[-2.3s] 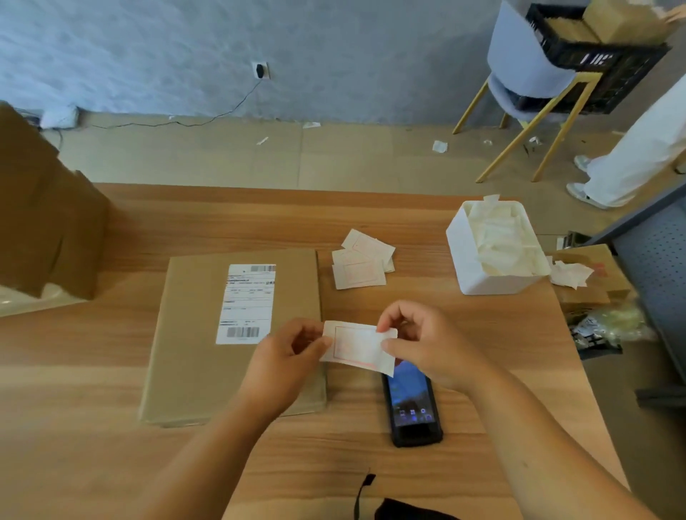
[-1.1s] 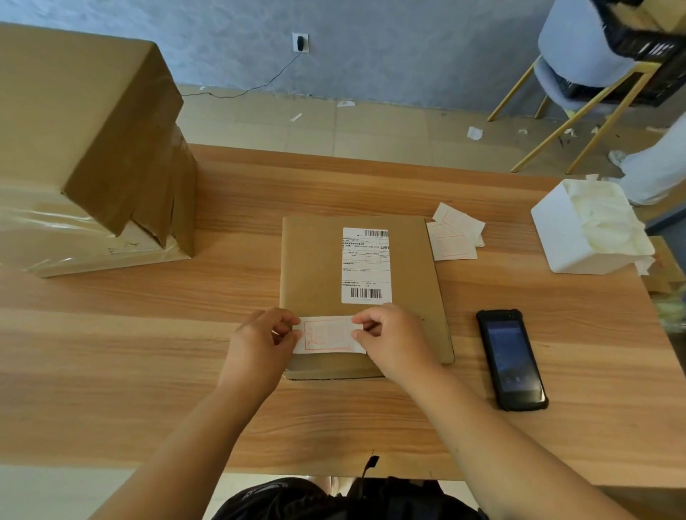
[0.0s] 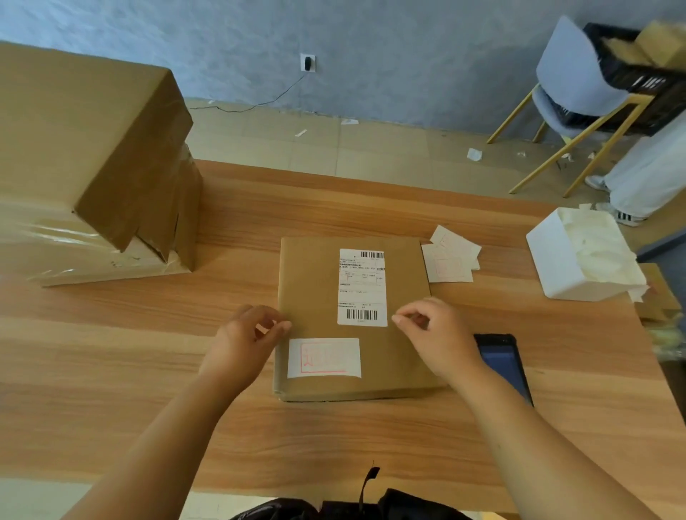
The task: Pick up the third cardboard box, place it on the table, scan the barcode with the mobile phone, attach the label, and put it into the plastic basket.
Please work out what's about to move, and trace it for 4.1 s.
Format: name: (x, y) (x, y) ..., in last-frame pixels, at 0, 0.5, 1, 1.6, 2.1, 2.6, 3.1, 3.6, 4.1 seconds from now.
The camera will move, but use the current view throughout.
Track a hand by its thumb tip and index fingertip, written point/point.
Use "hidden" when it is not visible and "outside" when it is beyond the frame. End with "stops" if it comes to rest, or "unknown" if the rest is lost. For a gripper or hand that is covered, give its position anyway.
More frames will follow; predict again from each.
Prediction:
flat cardboard box with shipping label: (359, 318) (354, 319) (324, 318) outside outside outside outside outside outside
white sticker label with red print: (324, 357) (321, 363) (307, 389) outside outside outside outside outside hidden
left hand: (285, 323)/(285, 321) (294, 275)/(283, 283) (240, 313)/(225, 299) outside outside outside outside outside outside
right hand: (394, 316)/(392, 317) (400, 259)/(420, 263) (374, 244)/(374, 249) outside outside outside outside outside outside

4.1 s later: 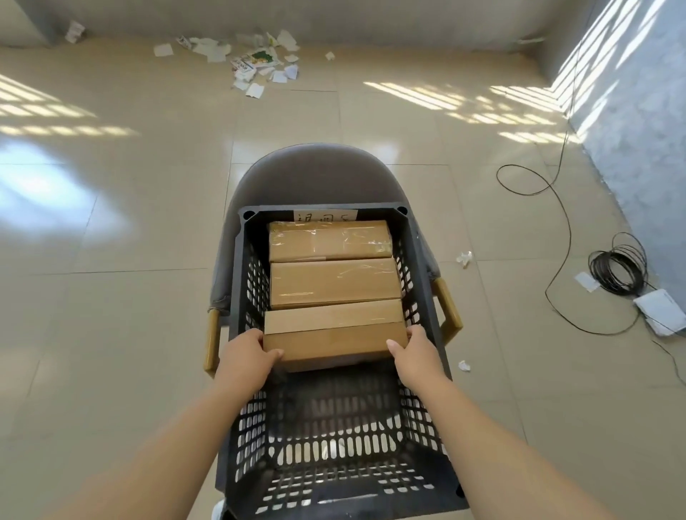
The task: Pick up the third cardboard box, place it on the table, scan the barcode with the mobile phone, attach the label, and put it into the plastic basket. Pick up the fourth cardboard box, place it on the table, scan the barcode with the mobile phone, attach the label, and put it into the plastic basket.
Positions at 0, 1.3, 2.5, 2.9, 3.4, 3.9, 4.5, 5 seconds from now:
flat cardboard box with shipping label: (334, 335) (271, 409) hidden hidden hidden hidden hidden hidden
left hand: (280, 346)/(269, 339) (239, 493)/(235, 469) unknown
right hand: (390, 337)/(404, 325) outside unknown

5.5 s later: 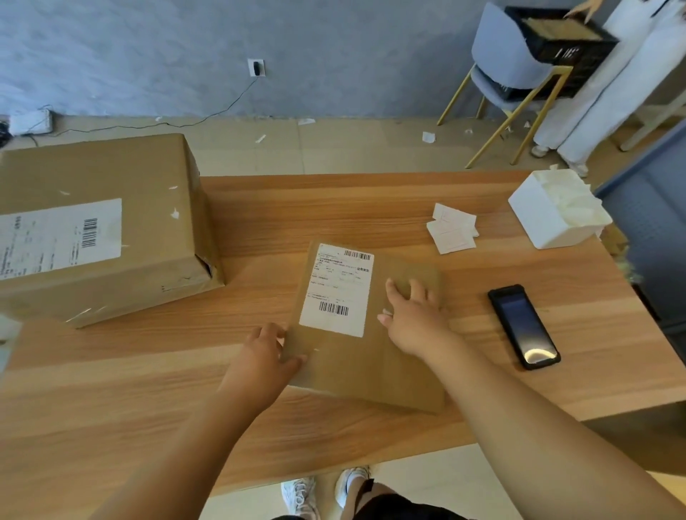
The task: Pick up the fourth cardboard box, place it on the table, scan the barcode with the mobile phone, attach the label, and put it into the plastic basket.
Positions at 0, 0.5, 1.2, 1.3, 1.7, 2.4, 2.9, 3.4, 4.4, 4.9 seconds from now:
flat cardboard box with shipping label: (367, 327) (382, 319) stops
black mobile phone scanner: (524, 327) (524, 327) (517, 324) (516, 325) (498, 288) (443, 335) (449, 338) (455, 334) (473, 329) (516, 322)
left hand: (305, 352)/(288, 334) (341, 328)/(327, 314) (450, 325)/(422, 310) (437, 329)/(421, 309) (377, 347)/(367, 324) (331, 362)/(301, 335) (329, 362)/(300, 335) (329, 362)/(300, 336) (330, 364)/(301, 337) (386, 340)/(376, 317)
right hand: (380, 310)/(388, 276) (437, 295)/(433, 289) (496, 336)/(532, 305) (498, 336)/(529, 311) (483, 312)/(505, 267) (455, 366)/(452, 323) (460, 367)/(459, 327) (467, 363)/(464, 321) (485, 353)/(484, 313) (500, 337)/(527, 317)

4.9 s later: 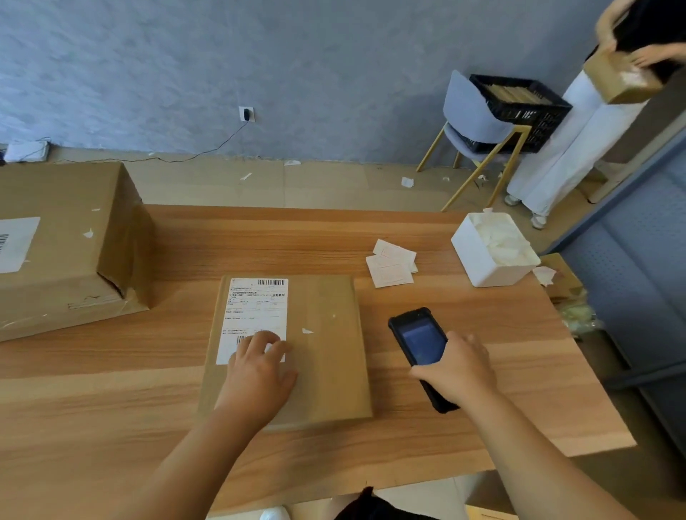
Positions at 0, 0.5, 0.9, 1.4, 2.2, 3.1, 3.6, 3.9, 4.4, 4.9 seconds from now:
black mobile phone scanner: (427, 356) (445, 358) stops
white sticker label with red print: (391, 273) (391, 273) (391, 273) (392, 275) (410, 257) (452, 251) (432, 255) (398, 268) (354, 301) (345, 315)
left hand: (292, 369)/(286, 345) (346, 344)/(339, 320) (342, 318)/(332, 296) (353, 302)/(331, 294) (362, 289)/(344, 268) (381, 253)/(379, 251) (389, 243)/(384, 241) (386, 265)/(388, 266) (323, 274)/(327, 278) (303, 285)/(311, 292)
right hand: (409, 370)/(441, 351) (423, 366)/(462, 349) (420, 301)/(447, 297) (400, 277)/(408, 283) (412, 263)/(409, 251) (460, 256)/(457, 252) (440, 253)/(438, 248) (402, 258)/(403, 252) (356, 277)/(356, 276) (342, 285)/(339, 287)

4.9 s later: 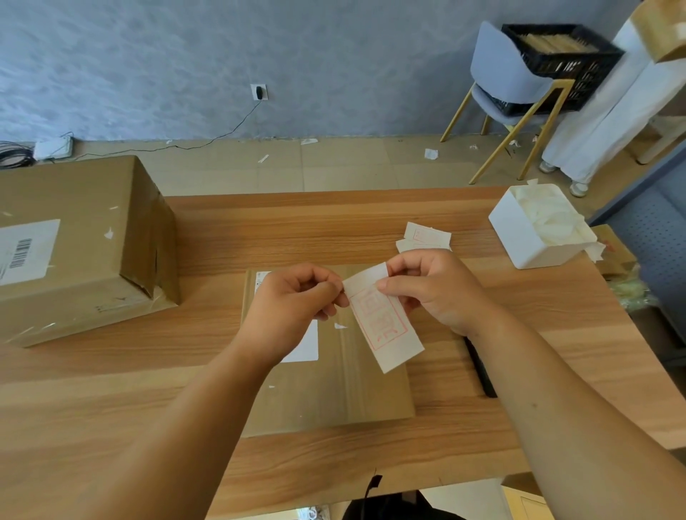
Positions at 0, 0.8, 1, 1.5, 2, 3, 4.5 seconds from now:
white sticker label with red print: (384, 317) (353, 317) (349, 312) (410, 303) (517, 287) (625, 241) (382, 349)
white label backing paper: hidden hidden (342, 301) (346, 295) (387, 280) (552, 205) hidden
left hand: (334, 283)/(344, 292) (343, 289)/(349, 294) (336, 293)/(344, 299) (308, 300)/(302, 305) (380, 269)/(383, 255) (546, 186)/(547, 188) (341, 347)/(350, 354)
right hand: (377, 281)/(375, 284) (346, 285)/(340, 288) (371, 281)/(364, 291) (444, 300)/(436, 302) (526, 280)/(521, 288) (620, 244)/(621, 249) (409, 352)/(411, 334)

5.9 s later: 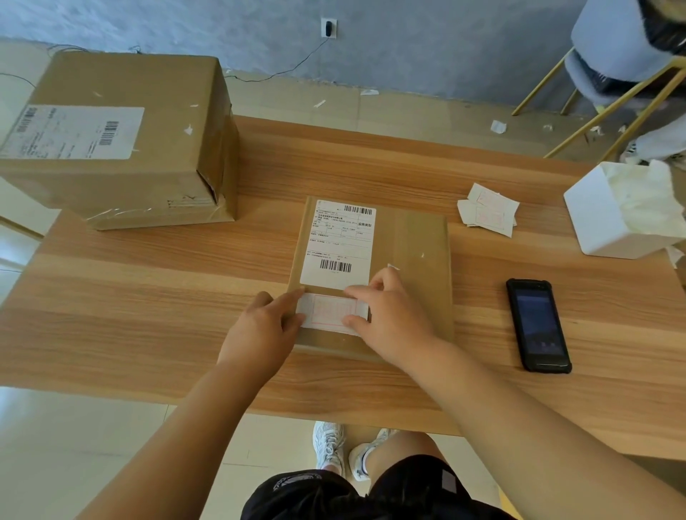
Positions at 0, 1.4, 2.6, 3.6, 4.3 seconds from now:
flat cardboard box with shipping label: (372, 279) (366, 290) outside outside outside
white sticker label with red print: (332, 314) (333, 324) outside outside hidden
left hand: (300, 310)/(301, 282) (313, 235)/(309, 238) outside outside outside
right hand: (344, 316)/(344, 288) (420, 232)/(425, 243) outside outside outside

